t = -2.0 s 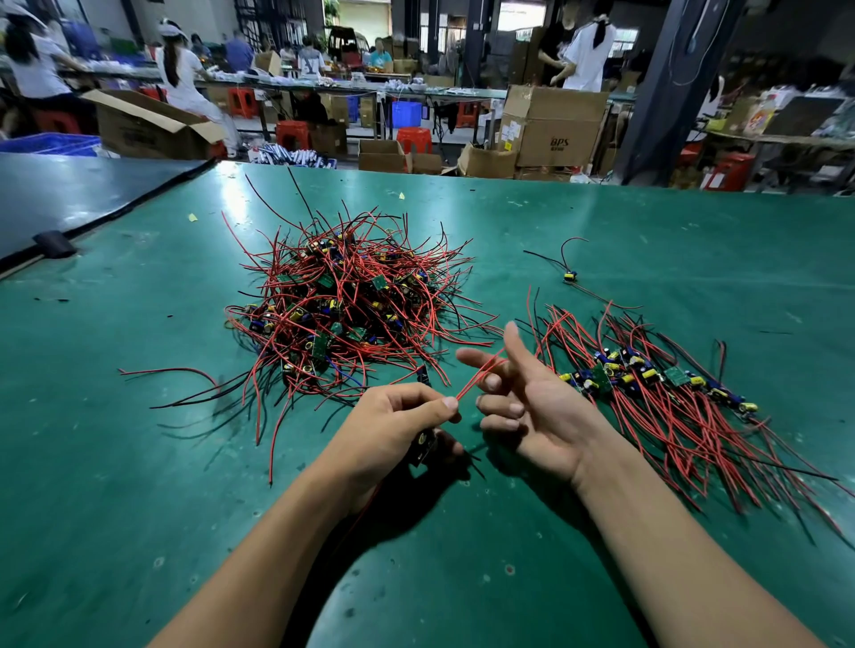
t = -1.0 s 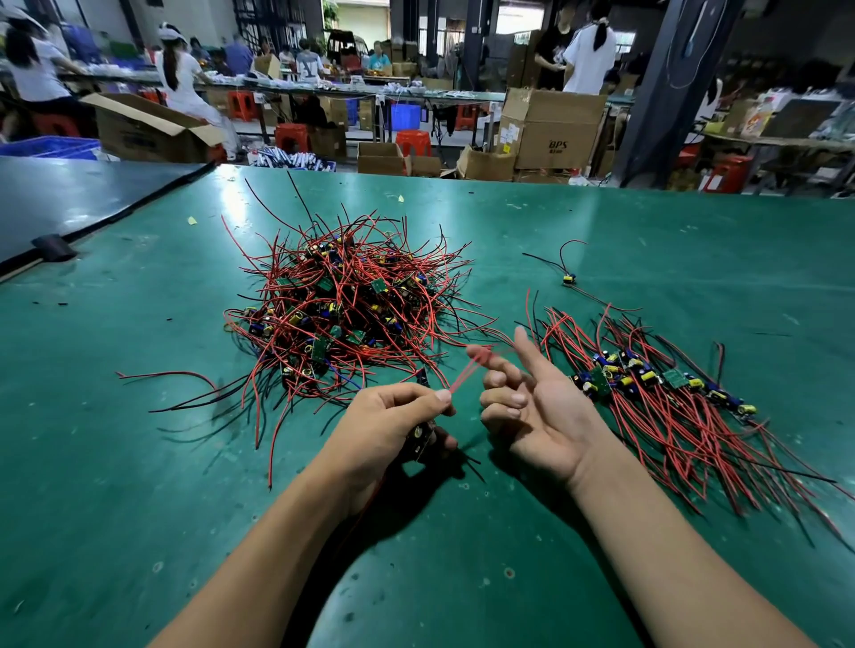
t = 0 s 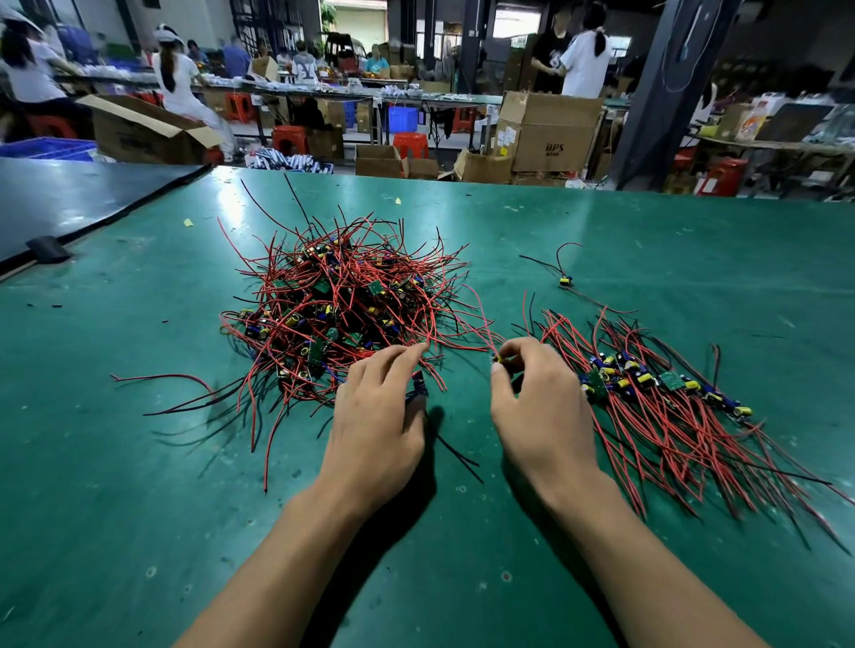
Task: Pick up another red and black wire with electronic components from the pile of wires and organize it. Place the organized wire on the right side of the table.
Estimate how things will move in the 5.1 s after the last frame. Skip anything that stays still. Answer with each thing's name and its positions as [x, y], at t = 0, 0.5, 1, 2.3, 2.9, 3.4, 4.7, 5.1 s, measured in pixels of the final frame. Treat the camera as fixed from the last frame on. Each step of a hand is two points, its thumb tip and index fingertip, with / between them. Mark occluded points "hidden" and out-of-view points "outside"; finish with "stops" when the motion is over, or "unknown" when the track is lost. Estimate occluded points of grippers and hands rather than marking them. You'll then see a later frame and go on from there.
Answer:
small circuit board with red, black and blue wires: [417, 385] [420, 404] [419, 381] [433, 379] [440, 392] [438, 403] [429, 410] [440, 425]
left hand: [421, 397]/[421, 341] [426, 414]/[428, 397] [421, 396]/[422, 365] [427, 378]/[426, 386] [437, 392]/[447, 394] [434, 392]/[443, 393] [432, 386]/[432, 377] [456, 411]/[452, 389]
right hand: [497, 362]/[498, 354] [471, 389]/[473, 383] [468, 380]/[470, 373] [452, 372]/[439, 353] [447, 383]/[435, 363] [451, 384]/[437, 364] [435, 401]/[425, 369] [447, 374]/[453, 389]

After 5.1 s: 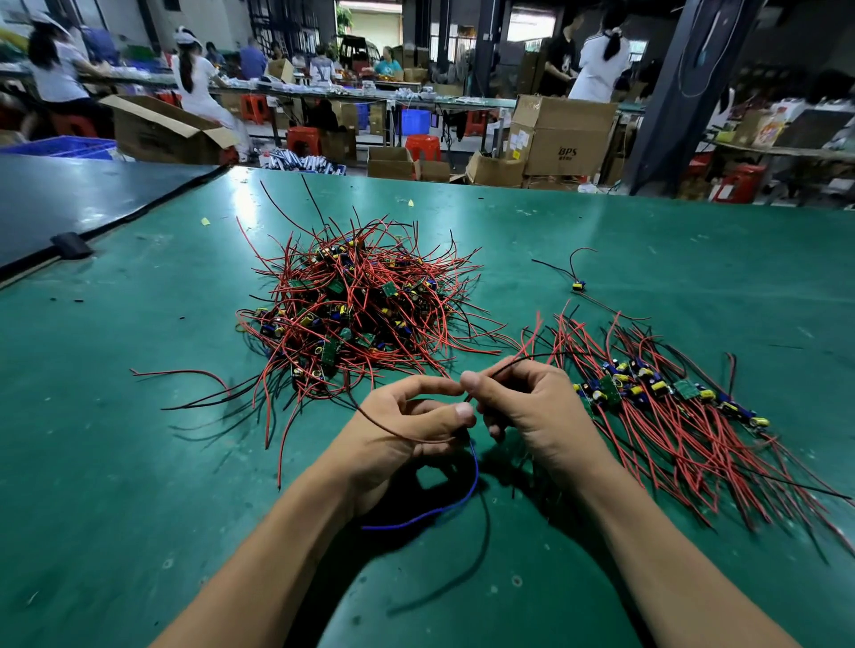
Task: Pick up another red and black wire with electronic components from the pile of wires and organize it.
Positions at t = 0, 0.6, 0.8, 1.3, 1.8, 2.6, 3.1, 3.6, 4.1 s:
small circuit board with red, black and blue wires: [454, 428] [446, 450] [438, 459] [446, 466] [445, 467] [438, 478] [430, 473] stops
left hand: [470, 413]/[466, 392] [470, 410]/[479, 422] [461, 406]/[474, 420] [477, 422]/[481, 441] [472, 420]/[476, 437] [476, 432]/[478, 447] [467, 426]/[470, 442] [463, 425]/[465, 439] [465, 421]/[467, 434]
right hand: [462, 376]/[467, 392] [459, 373]/[462, 397] [457, 383]/[445, 395] [519, 338]/[506, 382] [460, 376]/[460, 410] [512, 350]/[510, 373] [527, 342]/[507, 358] [534, 340]/[508, 363] [535, 338]/[515, 374]

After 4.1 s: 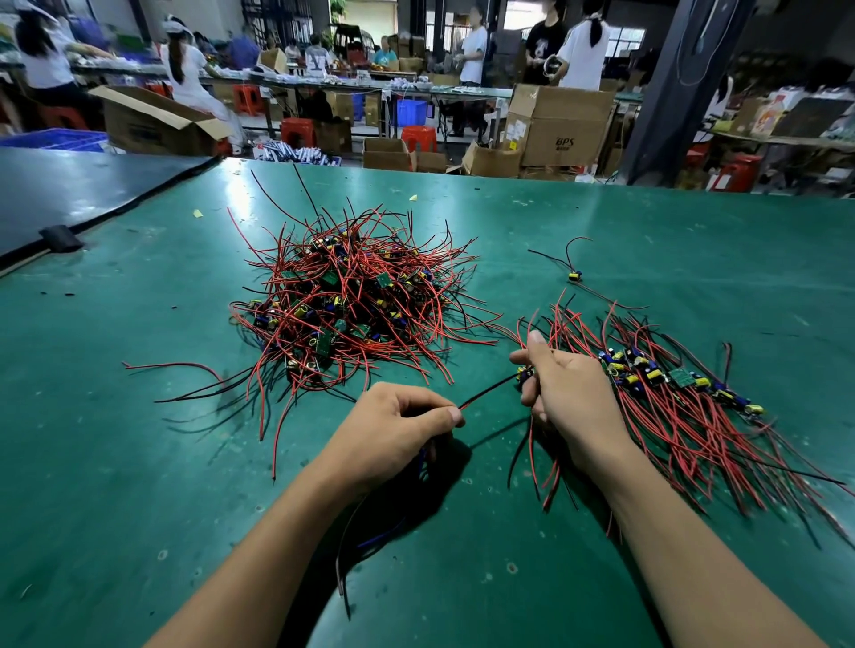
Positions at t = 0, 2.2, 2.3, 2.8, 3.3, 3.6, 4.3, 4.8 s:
small circuit board with red, black and blue wires: [425, 460] [464, 443] [460, 443] [457, 458] [461, 450] [462, 457] [445, 414] [436, 386]
left hand: [459, 411]/[461, 424] [463, 408]/[466, 409] [466, 409]/[469, 416] [474, 422]/[478, 426] [475, 422]/[472, 422] [478, 435]/[474, 430] [440, 379]/[452, 384] [430, 378]/[436, 354]
right hand: [530, 327]/[510, 364] [447, 358]/[431, 392] [459, 350]/[440, 385] [511, 324]/[487, 361] [491, 336]/[461, 375] [540, 322]/[494, 338] [493, 324]/[477, 346] [440, 400]/[425, 359]

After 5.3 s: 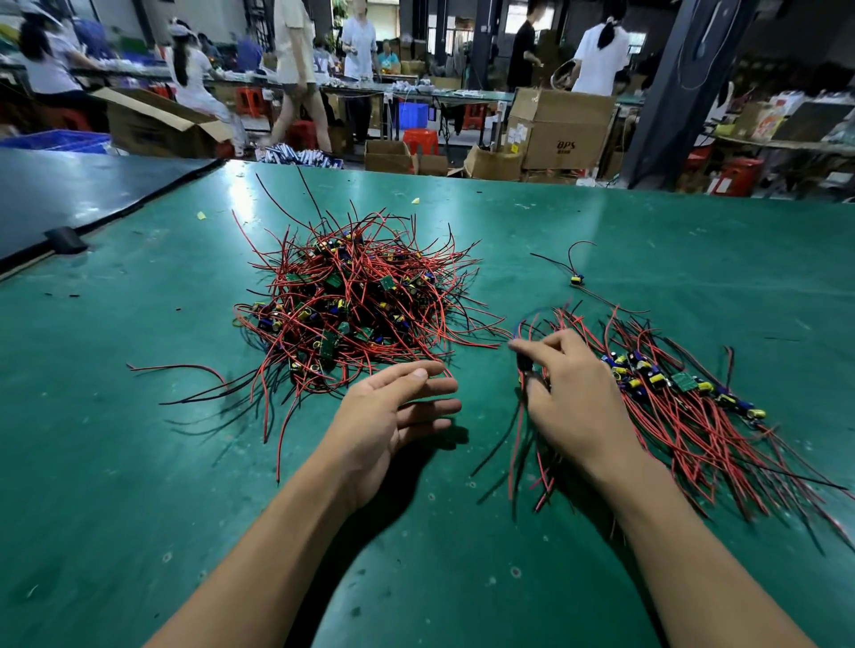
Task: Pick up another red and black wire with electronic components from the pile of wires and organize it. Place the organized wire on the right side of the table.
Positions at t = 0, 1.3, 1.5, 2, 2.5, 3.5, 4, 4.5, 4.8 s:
small circuit board with red and black wires: hidden [372, 321] [372, 329] [434, 345] [449, 383] [422, 379] [444, 407] [467, 423] [466, 431]
left hand: [422, 373]/[444, 372] [381, 345]/[396, 359] [378, 349]/[393, 364] [407, 357]/[436, 366] [446, 387]/[450, 376] [420, 352]/[442, 370] [449, 378]/[463, 412] [469, 406]/[482, 420] [467, 414]/[481, 420]
right hand: [533, 376]/[509, 346] [365, 307]/[377, 306] [369, 325]/[374, 322] [434, 348]/[431, 325] [453, 388]/[456, 374] [455, 419]/[428, 404] [449, 390]/[436, 373] [460, 389]/[476, 399] [454, 391]/[460, 398]

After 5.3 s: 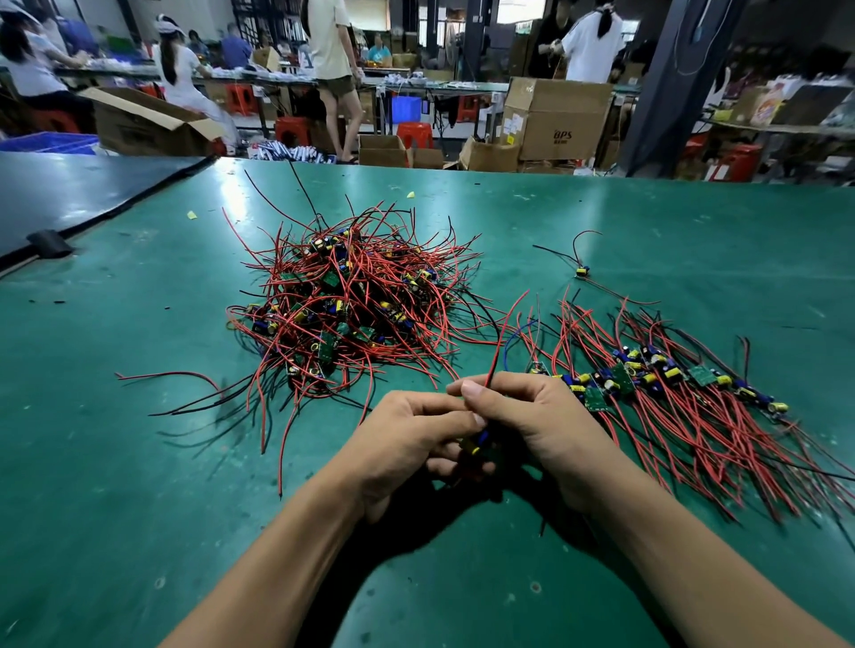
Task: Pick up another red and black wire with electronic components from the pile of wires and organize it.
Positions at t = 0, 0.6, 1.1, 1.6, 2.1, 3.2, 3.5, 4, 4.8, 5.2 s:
small circuit board with red and black wires: [478, 444] [456, 459] [463, 457] [460, 456] [464, 460] [466, 455] [460, 452] [447, 474] [459, 401] [565, 386]
left hand: [488, 424]/[497, 426] [488, 406]/[498, 424] [494, 413]/[500, 428] [489, 407]/[493, 420] [494, 416]/[500, 432] [493, 417]/[499, 427] [486, 408]/[491, 418] [486, 427]/[490, 443] [395, 333]/[458, 349] [441, 381]/[450, 383]
right hand: [463, 387]/[449, 393] [487, 353]/[472, 385] [516, 335]/[499, 365] [484, 361]/[464, 366] [508, 340]/[527, 370] [535, 327]/[552, 356] [467, 367]/[444, 384] [607, 320]/[582, 335] [450, 408]/[459, 395] [571, 352]/[578, 337]

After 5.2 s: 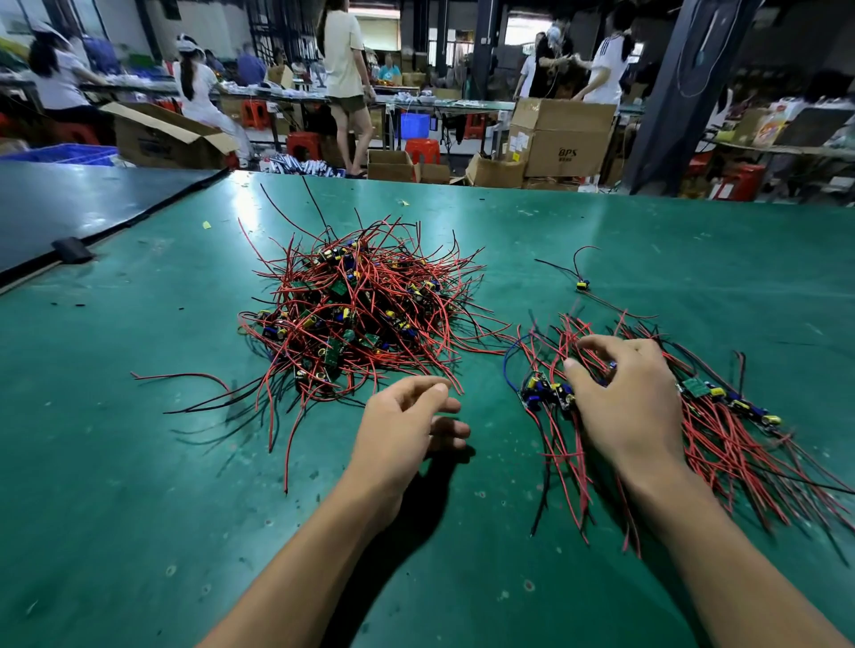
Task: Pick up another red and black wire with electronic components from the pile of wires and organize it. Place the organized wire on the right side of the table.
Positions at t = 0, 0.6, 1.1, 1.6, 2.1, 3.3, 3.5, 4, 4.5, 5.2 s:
small circuit board with red and black wires: hidden hidden [424, 339] [405, 324] [424, 294] [463, 409] [431, 405] [429, 428] [447, 449] [459, 457]
left hand: [442, 387]/[451, 389] [417, 396]/[429, 392] [422, 397]/[435, 393] [418, 392]/[427, 389] [418, 393]/[431, 391] [455, 387]/[467, 395] [424, 369]/[440, 380] [442, 373]/[457, 387] [475, 407]/[481, 403] [496, 421]/[494, 428]
right hand: [568, 362]/[576, 347] [418, 332]/[412, 317] [411, 341]/[420, 332] [396, 328]/[398, 312] [431, 280]/[429, 278] [481, 387]/[479, 391] [457, 421]/[452, 408] [442, 454]/[433, 446] [488, 376]/[472, 390] [496, 372]/[484, 404]

